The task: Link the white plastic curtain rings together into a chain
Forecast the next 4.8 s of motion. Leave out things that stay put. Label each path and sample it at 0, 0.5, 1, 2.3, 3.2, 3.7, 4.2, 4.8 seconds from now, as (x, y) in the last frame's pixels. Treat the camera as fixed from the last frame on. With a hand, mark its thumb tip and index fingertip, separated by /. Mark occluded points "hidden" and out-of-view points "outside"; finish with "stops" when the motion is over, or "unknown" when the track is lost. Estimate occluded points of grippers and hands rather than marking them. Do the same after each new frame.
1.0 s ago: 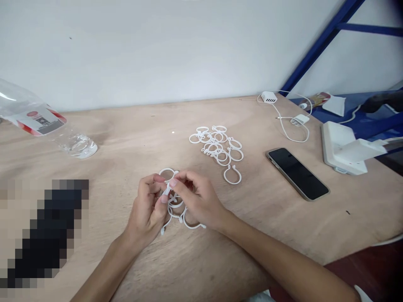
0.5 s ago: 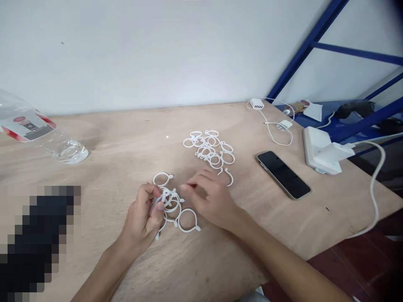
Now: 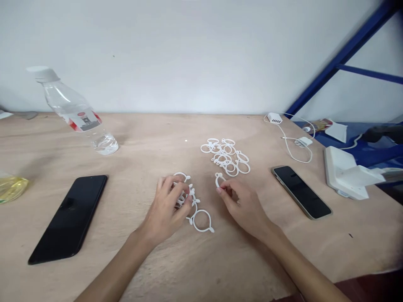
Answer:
white plastic curtain ring: (220, 182) (185, 185) (183, 188) (185, 191) hidden hidden hidden hidden
white plastic curtain ring: hidden hidden (232, 169) (233, 166) (185, 187) (190, 194) (186, 196) (185, 197)
left hand: (188, 196)/(190, 196) (185, 190)/(188, 187) (184, 191)/(178, 202) (188, 192)/(189, 188) (189, 192)/(189, 187) (192, 197)/(191, 185) (188, 199)/(186, 203) (191, 201)/(186, 205)
right hand: (220, 189)/(221, 193) (185, 197)/(182, 204) (193, 187)/(190, 193) (232, 169)/(232, 172) (187, 195)/(183, 204) (197, 179)/(203, 198) (192, 189)/(190, 199) (220, 167)/(219, 168)

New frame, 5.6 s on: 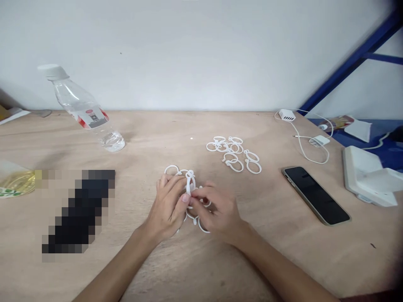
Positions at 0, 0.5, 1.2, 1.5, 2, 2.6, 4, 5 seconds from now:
white plastic curtain ring: (190, 183) (185, 188) (189, 198) (191, 200) hidden hidden hidden hidden
white plastic curtain ring: (230, 158) (230, 158) (230, 158) (231, 159) (198, 173) (193, 190) (188, 197) hidden
white plastic curtain ring: (236, 165) (236, 165) (236, 165) (236, 165) (236, 165) (236, 165) (236, 166) (189, 186)
left hand: (187, 191)/(195, 186) (186, 195)/(187, 202) (194, 203)/(185, 208) (200, 202)/(191, 205) (193, 194)/(193, 177) (193, 199)/(189, 194) (195, 198)/(186, 203) (193, 193)/(190, 189)
right hand: (193, 196)/(188, 201) (199, 183)/(192, 189) (235, 162)/(231, 156) (234, 163)/(229, 159) (210, 173)/(204, 173) (194, 191)/(183, 191) (232, 166)/(232, 157) (199, 179)/(195, 180)

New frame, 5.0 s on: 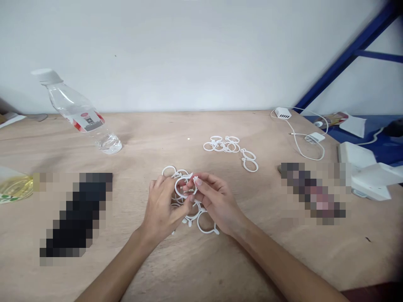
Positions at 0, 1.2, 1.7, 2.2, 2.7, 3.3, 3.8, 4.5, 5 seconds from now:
white plastic curtain ring: (185, 186) (185, 195) (181, 197) (181, 192) hidden hidden hidden hidden hidden
white plastic curtain ring: (251, 165) (251, 165) (251, 165) (218, 167) (191, 186) (189, 194) (186, 201) (185, 195) hidden
white plastic curtain ring: (249, 155) (249, 155) (249, 155) (249, 155) (249, 155) (249, 155) (249, 155) (219, 160) (188, 188)
left hand: (190, 193)/(187, 189) (189, 197)/(185, 203) (188, 195)/(180, 204) (189, 190)/(186, 183) (185, 190)/(191, 195) (192, 199)/(183, 210) (195, 204)/(182, 212) (191, 196)/(192, 186) (178, 188)/(193, 188)
right hand: (195, 179)/(191, 180) (191, 185)/(187, 191) (222, 169)/(221, 169) (221, 168)/(219, 172) (197, 183)/(192, 181) (193, 192)/(180, 194) (194, 190)/(187, 201) (222, 165)/(219, 166) (197, 184)/(191, 188)

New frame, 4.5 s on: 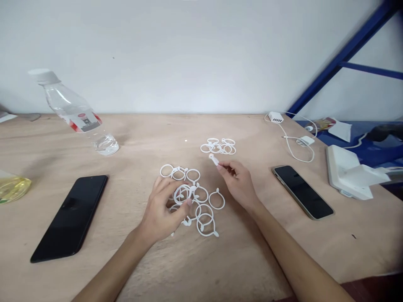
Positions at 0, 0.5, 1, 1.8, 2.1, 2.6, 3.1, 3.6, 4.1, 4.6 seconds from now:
white plastic curtain ring: (215, 161) (186, 187) (188, 195) (184, 195) (175, 197) (180, 197) (181, 196) (183, 193) hidden hidden
white plastic curtain ring: hidden (230, 149) (230, 149) (230, 149) (230, 149) (230, 149) (230, 149) (229, 151) (228, 150) (187, 187)
left hand: (188, 196)/(189, 187) (176, 189)/(191, 189) (188, 201)/(187, 204) (188, 191)/(171, 214) (182, 189)/(178, 211) (183, 189)/(176, 209) (181, 190)/(170, 207) (185, 189)/(185, 190) (185, 186)/(185, 178) (188, 194)/(187, 196)
right hand: (218, 166)/(216, 167) (195, 185)/(189, 189) (191, 197)/(178, 184) (192, 188)/(182, 201) (187, 193)/(181, 205) (192, 186)/(185, 197) (218, 162)/(214, 162) (226, 157)/(225, 157) (230, 150)/(229, 159) (191, 184)/(186, 185)

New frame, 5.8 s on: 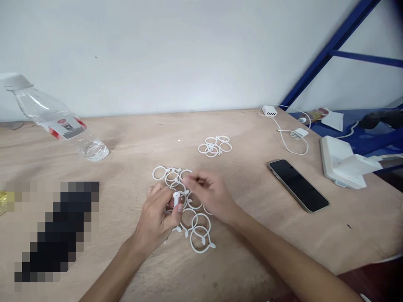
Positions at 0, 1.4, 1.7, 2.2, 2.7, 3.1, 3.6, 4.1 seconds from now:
white plastic curtain ring: hidden (168, 192) (173, 190) (179, 196) (182, 194) hidden hidden hidden
white plastic curtain ring: hidden (207, 153) (207, 153) (207, 153) (207, 153) (198, 159) (177, 187) (177, 190)
left hand: (183, 200)/(176, 209) (167, 195)/(176, 201) (180, 199)/(179, 185) (186, 204)/(187, 187) (184, 203)/(186, 187) (181, 200)/(180, 176) (179, 194)/(179, 179) (178, 196)/(182, 183)
right hand: (188, 176)/(186, 180) (178, 205)/(169, 211) (186, 189)/(180, 187) (183, 181)/(182, 190) (209, 162)/(206, 155) (206, 168)/(198, 167) (186, 195)/(176, 189) (186, 177)/(182, 184)

